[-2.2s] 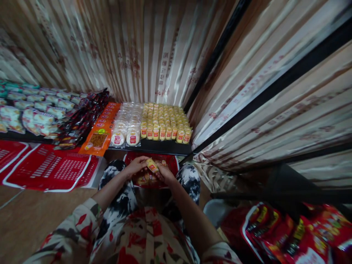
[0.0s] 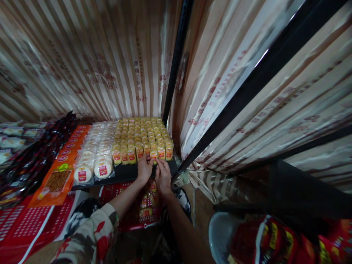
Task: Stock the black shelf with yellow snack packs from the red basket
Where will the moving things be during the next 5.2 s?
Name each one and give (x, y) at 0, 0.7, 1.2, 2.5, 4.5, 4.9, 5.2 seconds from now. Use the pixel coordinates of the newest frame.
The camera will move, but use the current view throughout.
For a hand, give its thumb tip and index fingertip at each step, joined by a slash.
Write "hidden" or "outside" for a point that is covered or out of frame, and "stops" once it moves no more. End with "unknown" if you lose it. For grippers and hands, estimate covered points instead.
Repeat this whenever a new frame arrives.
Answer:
left hand: (152, 159)/(151, 156) (152, 159)/(152, 159) (153, 161)/(154, 160) (137, 192)/(138, 186) (118, 199)/(117, 199) (118, 194)/(119, 196) (117, 201)/(119, 192)

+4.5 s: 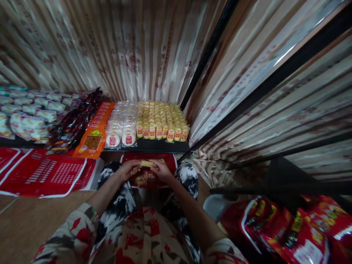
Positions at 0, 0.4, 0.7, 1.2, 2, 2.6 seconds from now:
yellow snack pack with red label: (147, 164) (147, 161) (150, 159) (153, 157) (165, 135) (166, 134)
left hand: (141, 163)/(141, 163) (142, 159)/(142, 161) (142, 163)/(143, 157) (154, 161)/(152, 157) (164, 141)/(164, 140) (166, 140)/(163, 139)
right hand: (152, 169)/(148, 161) (152, 164)/(151, 160) (155, 158)/(155, 156) (154, 148)/(154, 149) (170, 145)/(166, 139) (174, 145)/(170, 137)

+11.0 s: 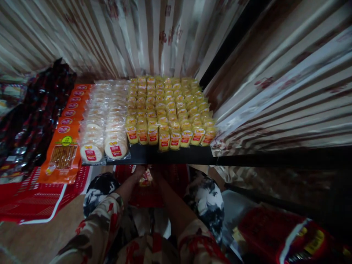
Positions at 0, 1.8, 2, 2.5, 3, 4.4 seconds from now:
yellow snack pack with red label: hidden (150, 176) (150, 179) (152, 184) (150, 159) (154, 140)

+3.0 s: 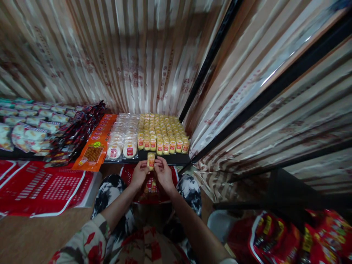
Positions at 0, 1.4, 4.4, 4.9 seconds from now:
yellow snack pack with red label: (151, 161) (154, 149) stops
left hand: (150, 167)/(148, 163) (152, 151)/(150, 150) unknown
right hand: (155, 165)/(156, 158) (161, 161)/(157, 151) unknown

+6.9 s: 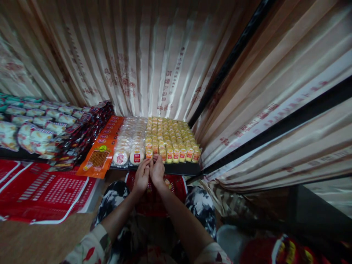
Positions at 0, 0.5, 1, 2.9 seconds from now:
yellow snack pack with red label: (149, 155) (148, 154) (148, 153) (138, 161)

